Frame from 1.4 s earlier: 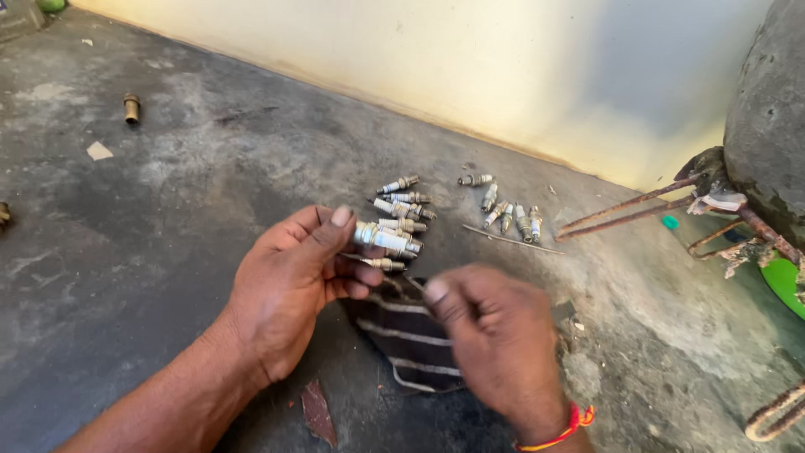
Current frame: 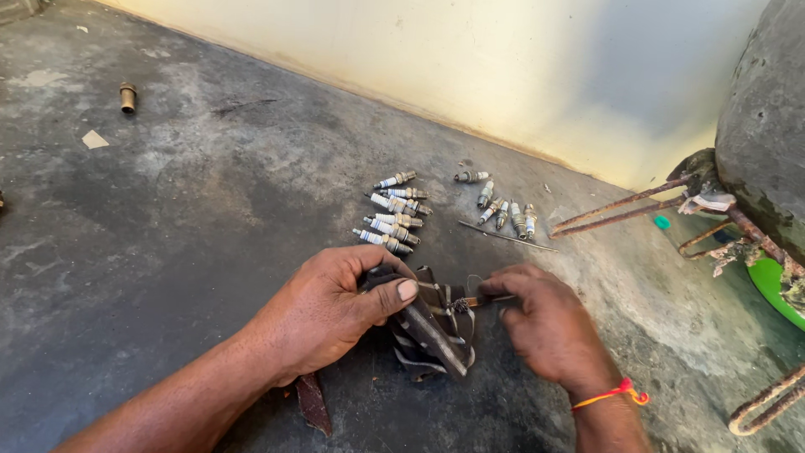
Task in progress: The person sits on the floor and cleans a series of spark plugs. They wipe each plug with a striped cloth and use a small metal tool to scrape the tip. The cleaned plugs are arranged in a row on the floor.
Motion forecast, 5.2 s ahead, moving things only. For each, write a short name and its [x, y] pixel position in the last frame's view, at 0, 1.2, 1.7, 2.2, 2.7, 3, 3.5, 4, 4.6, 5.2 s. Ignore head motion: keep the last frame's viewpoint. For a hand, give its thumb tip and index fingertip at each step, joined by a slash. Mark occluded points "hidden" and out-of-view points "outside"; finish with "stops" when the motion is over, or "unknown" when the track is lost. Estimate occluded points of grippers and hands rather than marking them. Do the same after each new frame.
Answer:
dark striped cloth: [425, 325] [375, 291] [395, 319] [582, 291] [383, 305] [387, 311] [406, 314] [416, 312] [535, 298] [530, 295]
white spark plug: hidden hidden hidden [336, 277] [355, 274] [366, 272] [384, 269] [366, 244] [340, 209] [367, 287]
small metal scraping tool: [481, 301] [593, 291] [600, 312] stops
left hand: [418, 287]/[413, 300] [328, 189]/[338, 238] [406, 279]/[374, 284] [358, 242]/[377, 231] [359, 234]/[372, 250] [371, 239]/[382, 261] [379, 245]/[378, 272] [394, 243]/[392, 266] [356, 218]/[366, 205] [366, 304]/[385, 248]
right hand: [508, 311]/[484, 286] [611, 312]/[605, 295] [431, 290]/[435, 280] [695, 249]/[637, 238] [383, 307]/[381, 281] [394, 293]/[394, 275] [413, 284]/[412, 289] [424, 280]/[423, 278] [616, 269]/[613, 248] [576, 245]/[580, 257]

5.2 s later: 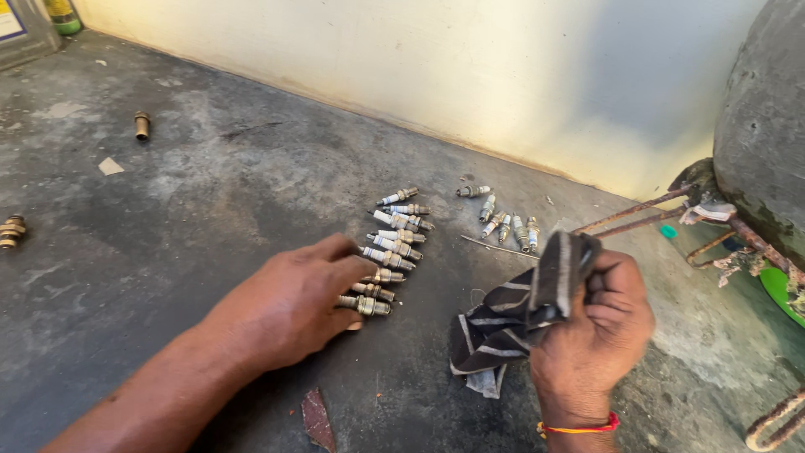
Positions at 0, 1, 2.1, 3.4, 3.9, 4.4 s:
dark striped cloth: [526, 308] [433, 299] [511, 326] [519, 321] [500, 318] [500, 318]
left hand: [365, 321]/[382, 265] [345, 315]/[337, 277] [350, 286]/[341, 279] [376, 237]/[348, 219] [344, 228]/[323, 220] [348, 237]/[327, 230]
right hand: [569, 257]/[573, 269] [444, 299]/[445, 269] [422, 295]/[414, 285] [434, 286]/[436, 251] [509, 257]/[522, 235] [512, 257]/[532, 234]

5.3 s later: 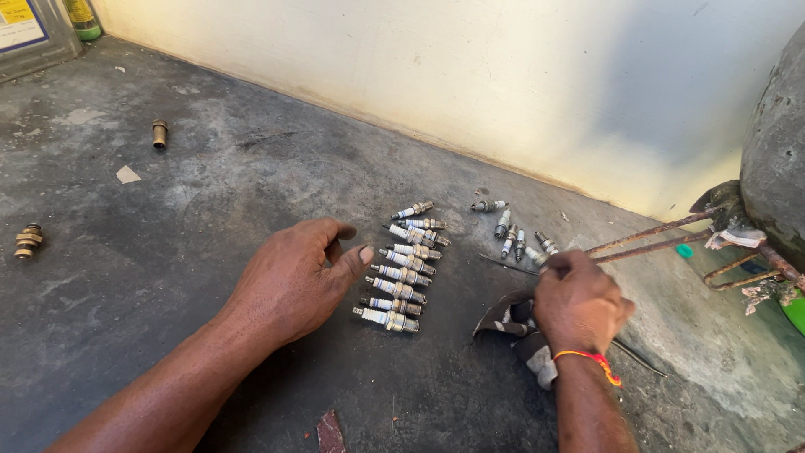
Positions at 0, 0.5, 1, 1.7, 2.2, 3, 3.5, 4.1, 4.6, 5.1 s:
dark striped cloth: [518, 333] [518, 333] [518, 333] [564, 310] [419, 316] [441, 371] [440, 321] [469, 345] [429, 352] [469, 347]
white spark plug: [536, 257] [416, 270] [377, 268] [412, 311] [401, 327] [429, 325] [421, 310] [433, 304] [414, 283] [402, 280]
left hand: [368, 253]/[343, 238] [407, 272]/[420, 302] [377, 252]/[384, 273] [418, 292]/[423, 323] [405, 299]/[417, 315] [428, 312]/[427, 297] [414, 279]/[415, 337] [420, 304]/[434, 293] [397, 278]/[405, 288] [387, 262]/[405, 298]
right hand: [549, 273]/[549, 269] [432, 303]/[446, 295] [467, 303]/[490, 293] [629, 280]/[624, 299] [421, 353]/[413, 333] [445, 316]/[448, 323] [428, 332]/[447, 326] [513, 281]/[509, 283] [436, 317]/[448, 312] [521, 283]/[507, 291]

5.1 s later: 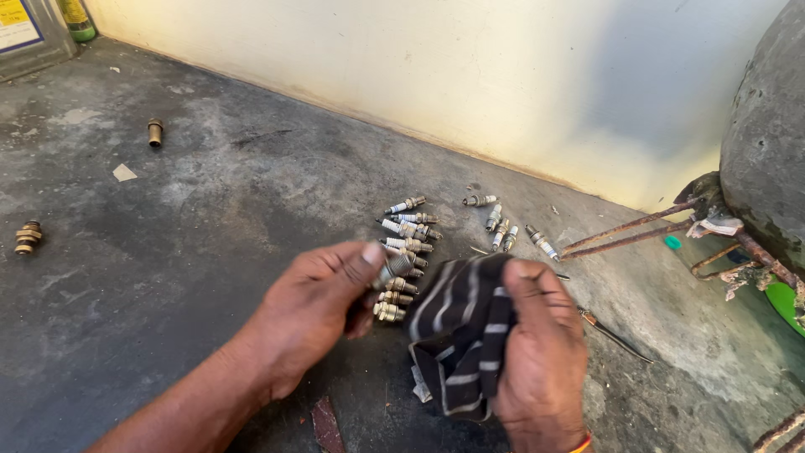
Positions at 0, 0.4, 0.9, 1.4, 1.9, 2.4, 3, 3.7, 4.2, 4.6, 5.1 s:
dark striped cloth: [460, 333] [401, 319] [418, 309] [413, 351] [420, 359] [414, 357] [433, 372] [438, 380] [424, 364] [430, 361] [530, 341]
white spark plug: [394, 267] [386, 269] [375, 272] [376, 276] [387, 276] [367, 282] [404, 312] [409, 313] [388, 285] [403, 309] [364, 235]
left hand: [379, 251]/[398, 285] [391, 273]/[400, 307] [393, 271]/[395, 293] [393, 275]/[395, 289] [392, 283]/[403, 270] [394, 279]/[393, 305] [421, 337]/[425, 312] [418, 335]/[429, 308] [406, 294]/[410, 289] [418, 328]/[423, 321] [344, 224]/[362, 227]
right hand: [510, 269]/[497, 276] [400, 332]/[401, 314] [408, 311]/[421, 295] [426, 303]/[433, 300] [420, 313]/[431, 299] [406, 315]/[420, 310] [444, 290]/[444, 288] [445, 290]/[439, 284] [432, 306]/[443, 304] [451, 291]/[444, 287] [615, 269]/[588, 265]

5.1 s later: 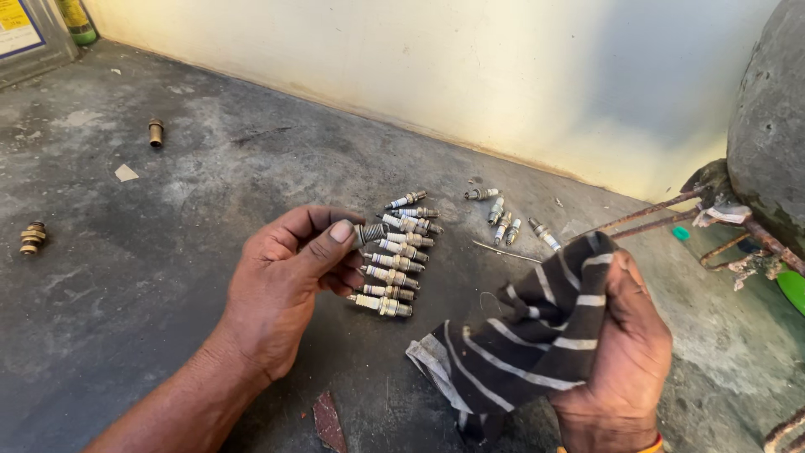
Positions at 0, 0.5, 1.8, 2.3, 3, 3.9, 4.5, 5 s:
dark striped cloth: [528, 340] [351, 395] [481, 354] [489, 357] [502, 352] [502, 352] [487, 352] [472, 313]
white spark plug: [362, 235] [348, 246] [385, 326] [384, 326] [384, 326] hidden hidden hidden
white spark plug with dark threads: [482, 194] [482, 194] [482, 194] [482, 194] [478, 197] [418, 312] [406, 312] [402, 308]
left hand: [342, 225]/[360, 228] [359, 244]/[364, 237] [391, 345]/[388, 318] [394, 301]/[377, 291] [381, 276]/[372, 266] [437, 353]/[440, 299] [427, 328]/[416, 297] [423, 306]/[412, 308]
right hand: [617, 265]/[589, 261] [363, 391]/[349, 370] [493, 337]/[479, 316] [483, 299]/[491, 297] [499, 207]/[482, 181] [445, 303]/[446, 295] [504, 350]/[512, 323] [466, 320]/[487, 321]

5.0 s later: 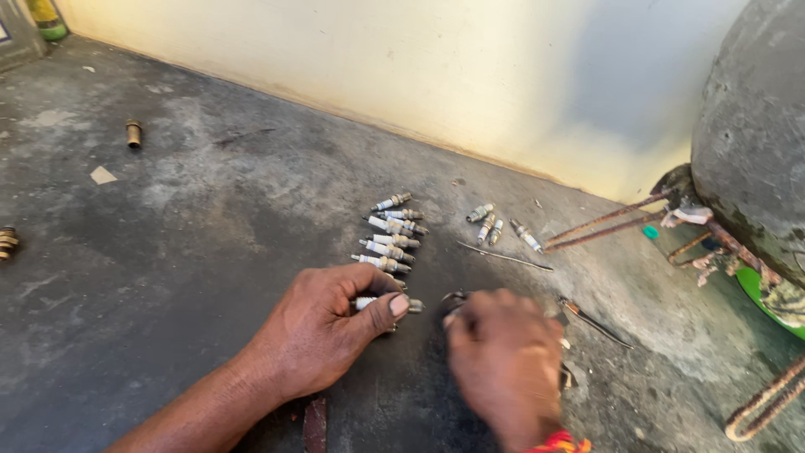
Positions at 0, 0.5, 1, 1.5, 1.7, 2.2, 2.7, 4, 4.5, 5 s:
dark striped cloth: [455, 308] [438, 331] [427, 340] [430, 360] [432, 363] [437, 351] [481, 334] [469, 325] [429, 315] [419, 315]
white spark plug with dark threads: [387, 305] [409, 323] [415, 332] [404, 316] [418, 316] [409, 306] [414, 308] [412, 288] [403, 290] [402, 305]
left hand: [408, 302]/[397, 305] [415, 291]/[400, 348] [422, 302]/[415, 345] [433, 320]/[420, 328] [442, 330]/[433, 312] [429, 311]/[421, 327] [420, 311]/[424, 308] [418, 290]/[420, 254] [408, 286]/[410, 289] [403, 275]/[390, 325]
right hand: [450, 316]/[469, 316] [452, 332]/[445, 326] [423, 346]/[429, 324] [451, 303]/[451, 314] [454, 301]/[452, 310] [450, 313]/[452, 316] [516, 291]/[511, 287] [520, 287]/[500, 284] [413, 318]/[427, 285] [415, 323]/[427, 306]

